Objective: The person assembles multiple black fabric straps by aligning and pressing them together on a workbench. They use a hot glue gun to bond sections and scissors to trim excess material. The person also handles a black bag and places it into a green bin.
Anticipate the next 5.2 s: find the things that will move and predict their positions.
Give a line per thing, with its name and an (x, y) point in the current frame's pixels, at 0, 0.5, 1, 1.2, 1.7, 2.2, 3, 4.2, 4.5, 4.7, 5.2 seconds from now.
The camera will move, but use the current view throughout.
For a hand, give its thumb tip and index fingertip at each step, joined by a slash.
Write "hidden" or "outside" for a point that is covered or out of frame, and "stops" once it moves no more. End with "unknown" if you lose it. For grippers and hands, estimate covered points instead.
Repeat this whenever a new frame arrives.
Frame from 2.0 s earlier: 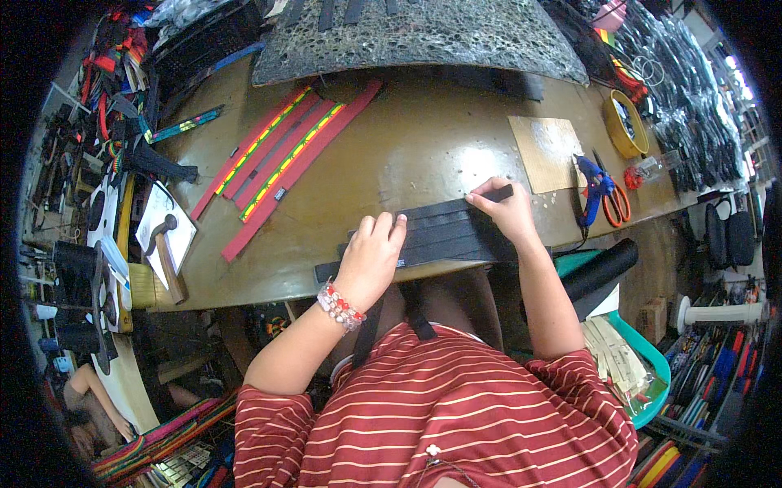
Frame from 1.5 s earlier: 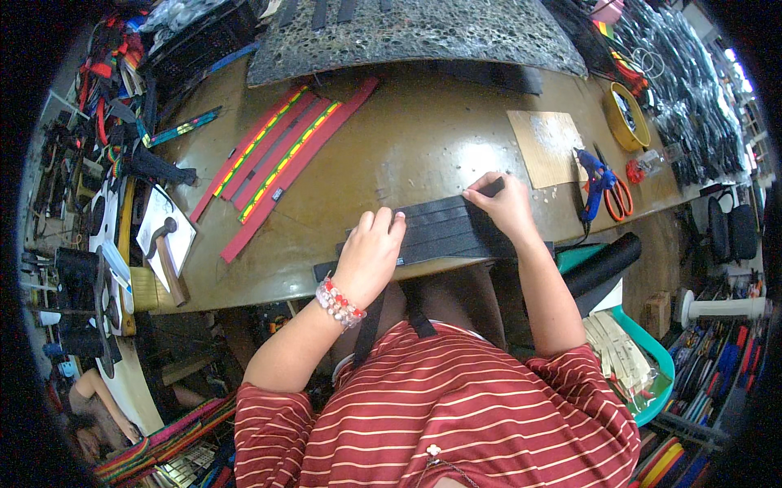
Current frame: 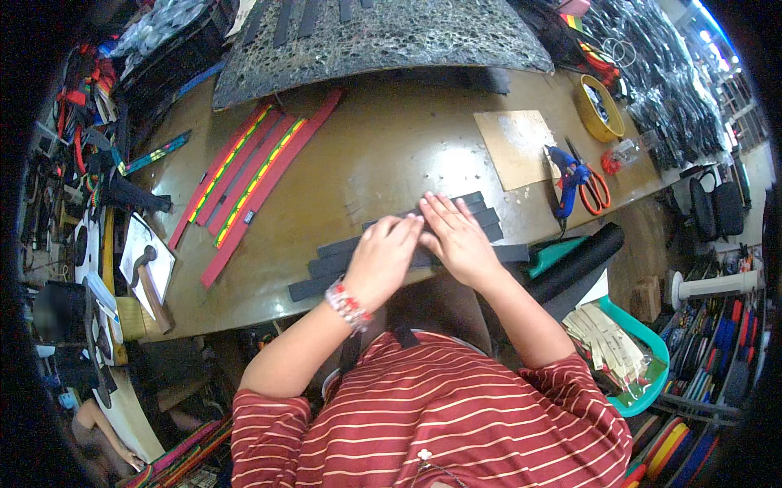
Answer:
black multi-strap panel: (409, 248) (420, 243) (255, 192) (199, 184) stops
grey stepped backing panel: (462, 78) (462, 78) (462, 78) (462, 78) (429, 83) (346, 266) (389, 250) (336, 228) stops
black fabric strap: (253, 27) (253, 27) (253, 27) (253, 27) (253, 27) (257, 21) (545, 222) (381, 227) (333, 260) (331, 265) (329, 267)
left hand: (403, 249)/(414, 221) (411, 240)/(396, 213) (231, 199)/(232, 184) (216, 173)/(209, 156) (241, 183)/(235, 169) (259, 46)/(261, 36) (388, 277)/(416, 250) (278, 280)/(274, 255) (286, 308)/(272, 294) stops
right hand: (424, 236)/(431, 198) (498, 198)/(498, 176) (512, 184)/(500, 181) (472, 159)/(473, 154) (443, 107)/(439, 97) (383, 276)/(375, 259) (531, 203)/(514, 203) (345, 231)/(348, 226) (305, 269)/(311, 263) (304, 275)/(310, 269) (304, 277)/(310, 270)

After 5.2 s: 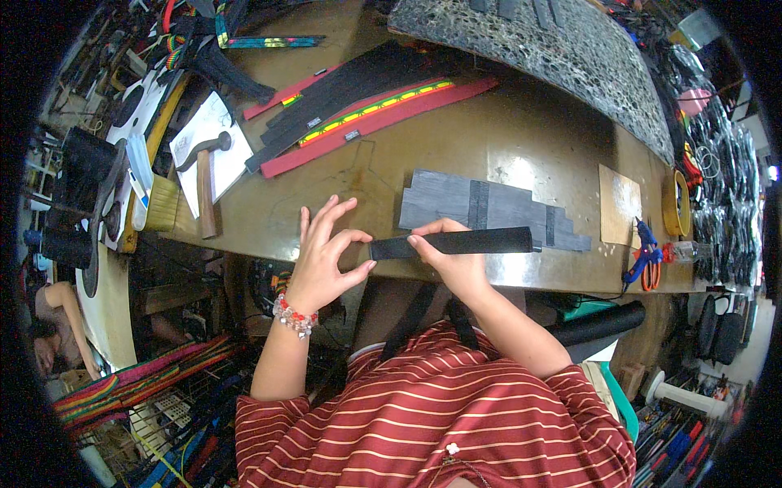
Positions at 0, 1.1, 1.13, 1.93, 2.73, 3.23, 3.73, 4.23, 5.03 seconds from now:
black fabric strap: (452, 243) (441, 240) (441, 240) (443, 242) (438, 243) (434, 244) (438, 243) stops
left hand: (368, 265)/(363, 244) (368, 256)/(360, 242) (368, 254)/(360, 241) (369, 245)/(358, 241) (367, 243)/(356, 239) (392, 251)/(393, 244) (430, 249)/(432, 241) stops
right hand: (411, 240)/(417, 235) (409, 238)/(418, 232) (409, 238)/(418, 232) (454, 236)/(458, 228) (452, 238)/(459, 233) (450, 240)/(459, 233) (448, 240)/(457, 232) (458, 241)/(466, 225) (495, 236)/(501, 229)

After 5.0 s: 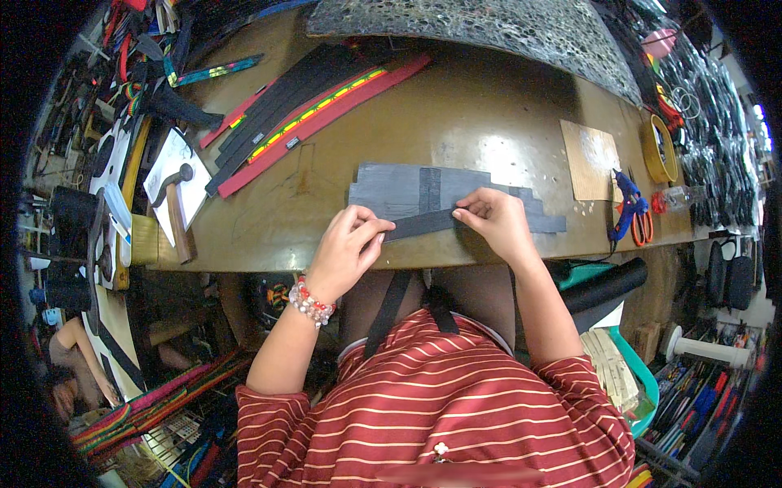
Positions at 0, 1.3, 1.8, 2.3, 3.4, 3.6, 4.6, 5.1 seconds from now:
black fabric strap: (398, 228) (382, 239) stops
black fabric strap: hidden outside (573, 174) (505, 236) (477, 224) (478, 225) (462, 220) (459, 219)
left hand: (380, 238)/(387, 228) outside (473, 202)/(501, 189) (360, 244)/(355, 196) (361, 245)/(354, 197) (359, 243)/(353, 197) (350, 215)/(347, 196) (346, 215)/(344, 193)
right hand: (455, 214)/(462, 206) (499, 259)/(507, 235) (585, 266)/(523, 143) (416, 217)/(425, 208) (404, 215)/(412, 206) (405, 214)/(413, 207) (497, 219)/(504, 213) (495, 216)/(503, 212)

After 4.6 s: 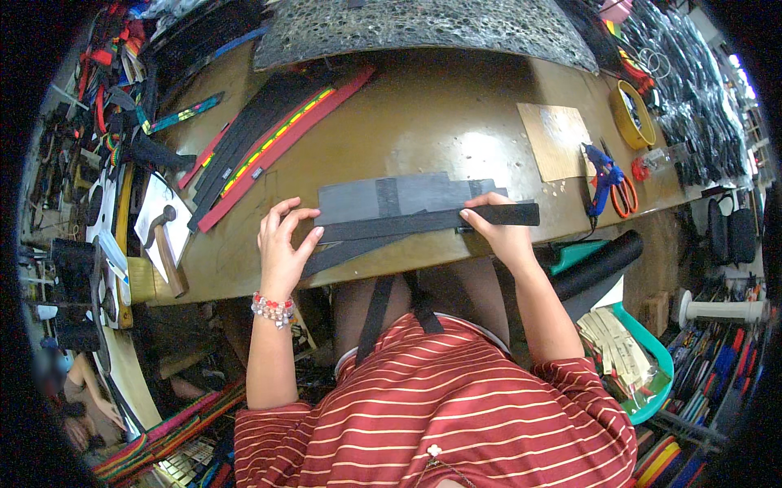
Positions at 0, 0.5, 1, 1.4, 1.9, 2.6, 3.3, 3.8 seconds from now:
grey stepped backing panel: (398, 201) (398, 201) (402, 193) (362, 204) stops
black fabric strap: (342, 250) (342, 250) (328, 256) (308, 272) stops
black fabric strap: (428, 221) (424, 221) (422, 221) (410, 226) stops
blue hot glue gun: (605, 172) (605, 172) (605, 172) (605, 172) (605, 172) (605, 172) (605, 172) (546, 162)
left hand: (320, 233)/(314, 215) (316, 233)/(311, 212) (417, 265)/(396, 207) (410, 223)/(412, 214) (417, 221)/(419, 214) (416, 222)/(418, 215) (417, 221)/(419, 213) (409, 228)/(415, 221)
right hand: (464, 214)/(470, 207) (462, 212)/(469, 206) (458, 214)/(467, 207) (423, 223)/(432, 213) (495, 203)/(499, 201) (494, 207)/(500, 205) (560, 203)/(587, 185) (537, 181)/(542, 172)

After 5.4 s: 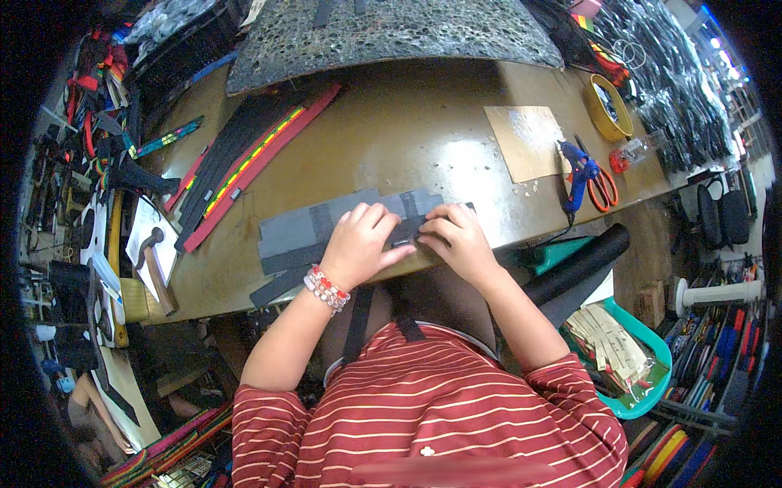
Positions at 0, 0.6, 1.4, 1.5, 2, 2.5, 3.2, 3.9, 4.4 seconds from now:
grey stepped backing panel: (332, 217) (332, 217) (332, 217) (332, 217) (332, 217) (337, 207) (418, 233) (433, 230) (433, 230)
black fabric strap: (291, 281) (291, 281) (291, 281) (291, 281) (291, 281) (354, 241) (444, 187) (444, 195) (444, 195)
black fabric strap: (393, 235) (404, 231) (403, 229) (389, 233) (367, 244) (376, 232) (388, 214) (397, 226) (393, 227)
black fabric strap: (323, 12) (323, 12) (323, 12) (323, 12) outside (529, 182) (531, 222) (417, 248) (412, 253)
left hand: (409, 246)/(395, 223) (404, 244)/(395, 226) (400, 229)/(392, 223) (399, 215)/(393, 208) (332, 24)/(312, 24) (427, 229)/(440, 212) (387, 252)/(359, 242) (321, 270)/(320, 263) (323, 273)/(323, 263)
right hand: (428, 239)/(431, 232) (424, 236)/(432, 227) (418, 257)/(401, 238) (420, 255)/(401, 236) (422, 246)/(405, 232) (506, 176)/(485, 163) (500, 205)/(504, 198) (365, 261)/(372, 253) (364, 263)/(370, 255)

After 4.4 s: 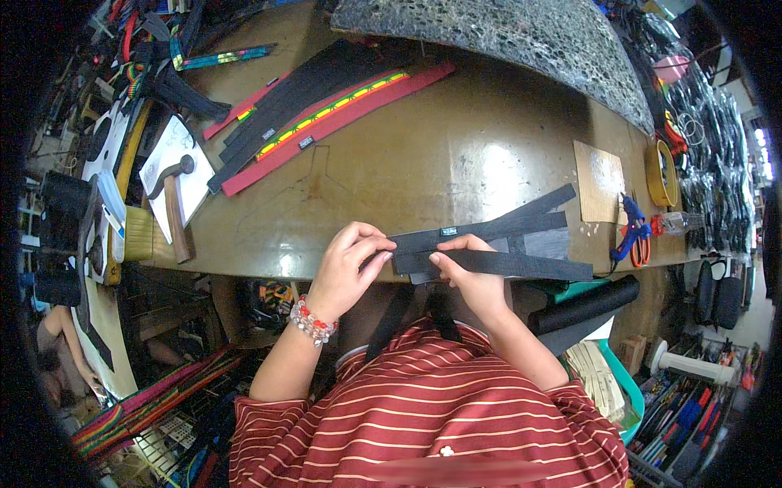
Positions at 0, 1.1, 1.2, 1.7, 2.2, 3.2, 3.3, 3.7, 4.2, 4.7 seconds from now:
grey stepped backing panel: (503, 245) (502, 234) (508, 227) (507, 224) (504, 229) (506, 247) stops
black fabric strap: (525, 213) (517, 193) (518, 192) (517, 193) (517, 190) (521, 187) stops
black fabric strap: (477, 231) (473, 226) (473, 226) (472, 225) (473, 226) (489, 218) stops
black fabric strap: (491, 262) (510, 269) (511, 256) (505, 247) (502, 249) (499, 233) (499, 233) (496, 229) stops
left hand: (386, 257)/(389, 247) (405, 265)/(392, 254) (404, 266)/(392, 256) (402, 269)/(390, 259) (439, 251)/(431, 245) (481, 232)/(476, 225) (481, 232)/(476, 226) (482, 232)/(476, 227) (473, 237)/(507, 223) (473, 237)/(505, 226)
right hand: (433, 257)/(439, 250) (462, 265)/(465, 260) (465, 252)/(470, 247) (461, 244)/(470, 244) (502, 237)/(507, 243) (513, 222)/(519, 228) (520, 221)/(523, 225) (522, 215)/(529, 221) (519, 211)/(534, 210) (555, 205)/(557, 210)

